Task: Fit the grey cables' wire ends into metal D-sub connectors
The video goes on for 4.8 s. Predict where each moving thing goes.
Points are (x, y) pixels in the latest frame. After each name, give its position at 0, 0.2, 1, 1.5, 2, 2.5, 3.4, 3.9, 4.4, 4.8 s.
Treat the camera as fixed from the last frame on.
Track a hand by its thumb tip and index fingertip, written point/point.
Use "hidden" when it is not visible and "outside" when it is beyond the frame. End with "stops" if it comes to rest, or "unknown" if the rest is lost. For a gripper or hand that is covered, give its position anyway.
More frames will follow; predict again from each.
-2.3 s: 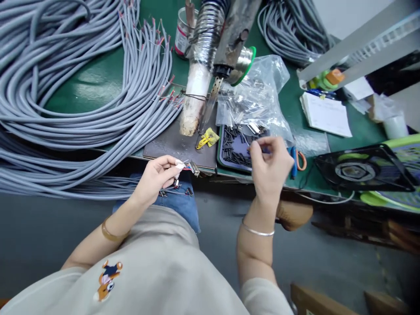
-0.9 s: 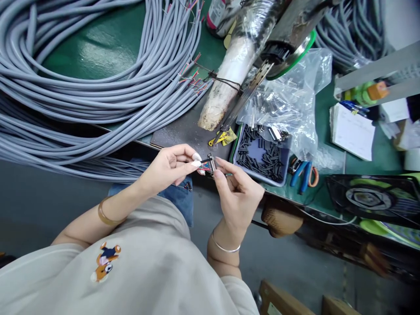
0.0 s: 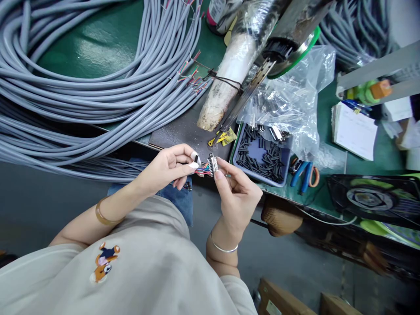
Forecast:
grey cable with metal D-sub connector: (205, 167) (204, 167) (203, 163) (202, 156) (204, 147) (207, 144) (206, 142) (206, 145) (203, 149) (206, 145)
length of solder wire: hidden hidden hidden (229, 145) (232, 137) hidden hidden (230, 140) (250, 152) hidden
left hand: (206, 168)/(196, 164) (206, 166)/(201, 165) (206, 173)/(201, 174) (205, 163)/(197, 162) (201, 151)/(202, 153) (204, 147)/(205, 150) (206, 146)/(206, 150) (202, 151)/(206, 156) (201, 153)/(200, 155) (203, 148)/(204, 150)
right hand: (216, 171)/(215, 158) (216, 170)/(214, 159) (207, 175)/(205, 172) (230, 170)/(233, 168) (214, 161)/(216, 164) (215, 156)/(217, 157) (214, 151)/(217, 153) (214, 157)/(217, 162) (259, 181)/(276, 174) (214, 158)/(217, 158)

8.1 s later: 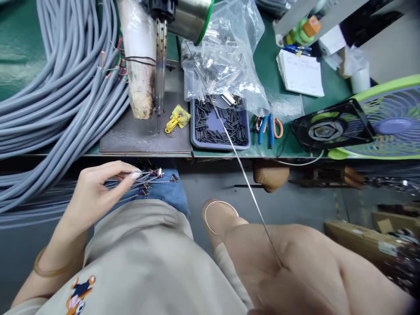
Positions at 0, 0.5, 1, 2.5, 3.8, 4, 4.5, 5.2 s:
grey cable with metal D-sub connector: (148, 174) (138, 181) (138, 181) hidden hidden hidden hidden hidden
grey cable with coloured wire ends: hidden (97, 111) (60, 126) (152, 158) (153, 159) (154, 161) (154, 163) (152, 160)
left hand: (138, 178)/(137, 178) (102, 120)/(107, 120) (92, 152)/(64, 122) (159, 163)/(154, 158) (157, 162)/(155, 162) (157, 164)/(159, 166) (157, 166)/(159, 165) (155, 163)/(151, 157)

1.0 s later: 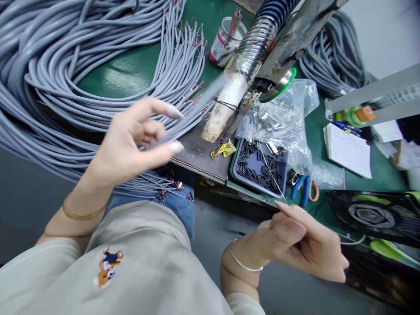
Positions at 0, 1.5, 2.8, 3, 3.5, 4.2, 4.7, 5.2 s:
grey cable with coloured wire ends: (176, 129) (199, 171) (201, 173) (200, 175) (200, 176) (200, 173) (200, 174) (200, 180)
left hand: (182, 152)/(181, 128) (206, 178)/(200, 172) (207, 177)/(202, 176) (204, 178)/(203, 180) (203, 180)/(203, 179) (207, 176)/(200, 170) (206, 175)/(202, 173) (200, 183)/(204, 184)
right hand: (293, 221)/(292, 201) (208, 172)/(206, 174) (209, 173)/(207, 173) (210, 175)/(207, 175) (210, 176)/(206, 176) (208, 175)/(206, 178) (208, 175)/(206, 177) (208, 179)/(207, 180)

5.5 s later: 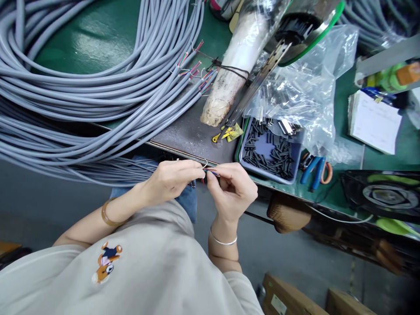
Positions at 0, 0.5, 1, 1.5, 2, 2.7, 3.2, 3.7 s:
grey cable with coloured wire ends: (201, 173) (204, 175) (201, 176) (201, 176) (198, 172) (163, 180) (185, 173) (194, 170)
length of solder wire: hidden hidden hidden hidden hidden (242, 169) (244, 163) (246, 159)
left hand: (195, 175)/(204, 179) (197, 180)/(205, 184) (207, 181)/(202, 172) (206, 179)/(208, 180) (206, 174)/(195, 173) (165, 183)/(159, 181) (188, 176)/(180, 173) (198, 170)/(189, 174)
right hand: (208, 171)/(207, 172) (209, 174)/(208, 177) (207, 172)/(205, 174) (207, 174)/(206, 177) (223, 175)/(219, 182) (206, 191)/(204, 181) (186, 181)/(189, 176) (225, 168)/(214, 169)

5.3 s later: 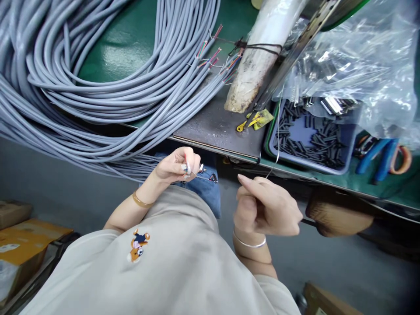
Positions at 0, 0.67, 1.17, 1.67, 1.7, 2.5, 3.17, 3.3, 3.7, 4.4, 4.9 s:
grey cable with coloured wire ends: (186, 168) (210, 150) (192, 163) (186, 170) (186, 171) (262, 206) (214, 144) (226, 150) (229, 154) (228, 147) (231, 139)
metal D-sub connector: hidden hidden hidden hidden hidden (362, 110) (309, 158) (291, 156) (255, 149) (246, 143) (248, 138)
length of solder wire: hidden (269, 149) (260, 154) (259, 152) (259, 152) hidden hidden hidden (277, 105) (269, 122) hidden
left hand: (192, 167)/(183, 168) (218, 150)/(205, 154) (199, 162)/(190, 161) (188, 172)/(183, 171) (188, 172)/(183, 172) (259, 201)/(268, 215) (220, 147)/(214, 149) (232, 152)/(224, 155) (237, 158)/(227, 162) (235, 147)/(229, 152) (237, 141)/(230, 145)

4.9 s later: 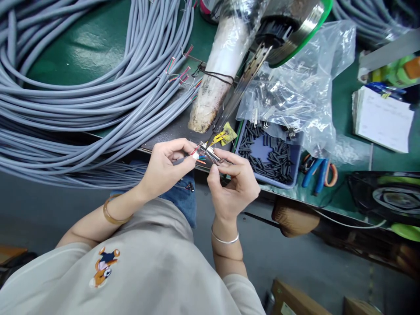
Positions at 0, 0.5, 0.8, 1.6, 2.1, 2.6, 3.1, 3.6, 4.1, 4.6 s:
right hand: (213, 166)/(214, 173) (212, 162)/(213, 171) (211, 160)/(213, 167) (209, 162)/(212, 170) (208, 159)/(209, 167) (211, 162)/(214, 166) (208, 161)/(211, 167) (209, 161)/(211, 166) (210, 161)/(212, 166) (210, 158)/(212, 162)

